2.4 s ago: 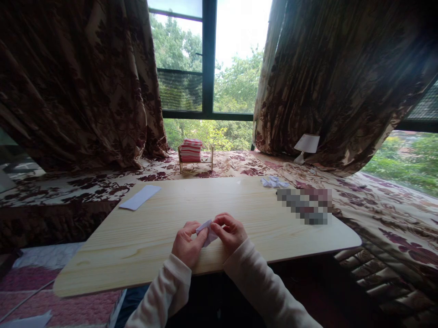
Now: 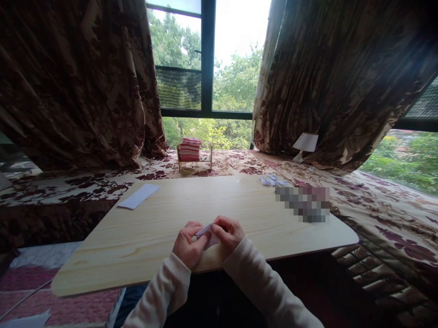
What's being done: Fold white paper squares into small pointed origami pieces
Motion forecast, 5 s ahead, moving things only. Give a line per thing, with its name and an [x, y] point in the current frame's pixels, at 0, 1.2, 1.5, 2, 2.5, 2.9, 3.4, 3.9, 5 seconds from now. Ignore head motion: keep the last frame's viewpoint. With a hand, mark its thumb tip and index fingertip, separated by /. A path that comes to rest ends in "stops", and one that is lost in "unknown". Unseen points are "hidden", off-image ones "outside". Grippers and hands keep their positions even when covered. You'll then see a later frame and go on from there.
left hand: [210, 233]/[211, 243] [205, 228]/[211, 217] [203, 228]/[210, 221] [202, 229]/[208, 227] [205, 224]/[207, 221] stops
right hand: [213, 227]/[215, 235] [213, 220]/[212, 225] [212, 220]/[212, 225] [213, 220]/[212, 225] [213, 220]/[212, 225] [211, 222]/[211, 226] [211, 222]/[211, 227] [210, 223]/[210, 228] [210, 224]/[210, 224]

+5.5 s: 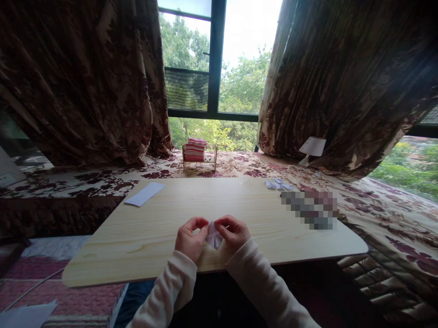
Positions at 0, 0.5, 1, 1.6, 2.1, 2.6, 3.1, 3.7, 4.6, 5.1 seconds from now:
left hand: [209, 225]/[209, 225] [210, 226]/[208, 223] [216, 230]/[218, 234] [213, 225]/[218, 226] [213, 225]/[218, 229] [220, 231]/[218, 230] [216, 230]/[217, 236] [219, 231]/[218, 237] [216, 229]/[219, 235] [213, 226]/[217, 227]
right hand: [216, 225]/[215, 226] [215, 226]/[213, 225] [217, 225]/[217, 229] [223, 216]/[216, 225] [219, 220]/[216, 223] [220, 220]/[217, 224] [216, 225]/[215, 228] [218, 223]/[217, 229] stops

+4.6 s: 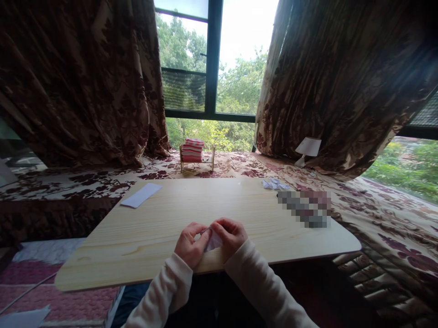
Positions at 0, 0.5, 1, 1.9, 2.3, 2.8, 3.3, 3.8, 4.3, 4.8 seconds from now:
folded white origami paper: [212, 239] [209, 232] [207, 229] stops
left hand: [212, 229]/[215, 235] [209, 227]/[213, 228] [208, 226]/[212, 225] [208, 228]/[212, 231] [210, 230]/[213, 233] [210, 230]/[213, 236] [212, 231]/[213, 234] [211, 233]/[214, 236] [210, 233]/[212, 238] [211, 232]/[210, 238]
right hand: [214, 224]/[213, 231] [216, 224]/[213, 222] [217, 227]/[214, 223] [217, 231]/[214, 226] [215, 231]/[214, 231] [219, 230]/[214, 236] [219, 230]/[215, 233] [219, 230]/[215, 236] [220, 229]/[216, 235] [219, 230]/[218, 239]

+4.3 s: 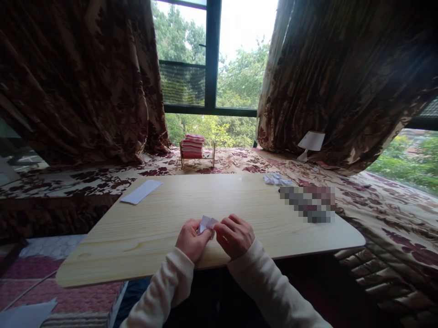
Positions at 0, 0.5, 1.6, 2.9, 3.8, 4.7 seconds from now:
left hand: [210, 230]/[212, 234] [211, 229]/[210, 235] [212, 229]/[213, 236] [208, 222]/[208, 228] [209, 224]/[211, 226] [208, 221]/[214, 224]
right hand: [220, 226]/[216, 231] [219, 226]/[218, 236] [218, 227]/[218, 235] [212, 222]/[214, 229] [213, 222]/[215, 230] [217, 225]/[211, 219]

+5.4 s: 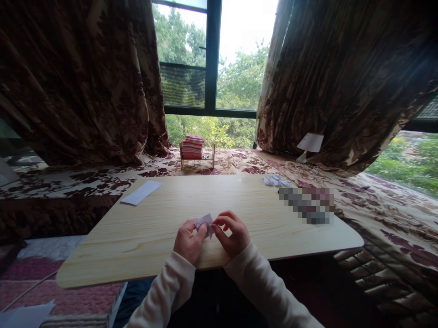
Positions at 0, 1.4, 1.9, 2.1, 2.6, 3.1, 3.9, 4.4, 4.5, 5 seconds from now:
right hand: [216, 226]/[212, 226] [215, 227]/[210, 228] [216, 227]/[214, 229] [216, 227]/[215, 231] [216, 225]/[216, 230] [215, 225]/[215, 229] [215, 225]/[217, 233] [215, 223]/[216, 231] [216, 221]/[216, 229] [210, 228]/[214, 238]

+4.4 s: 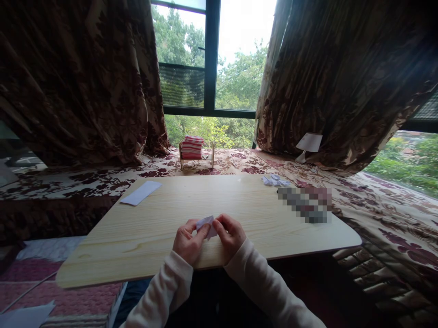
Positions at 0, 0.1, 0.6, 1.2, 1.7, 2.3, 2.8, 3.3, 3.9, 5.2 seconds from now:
right hand: [213, 223]/[215, 231] [215, 221]/[215, 229] [209, 228]/[213, 237] [214, 224]/[215, 214] [213, 224]/[214, 217] [214, 229]/[213, 229] [217, 228]/[215, 227] [217, 228]/[215, 228] [216, 228]/[213, 234] [219, 225]/[217, 225]

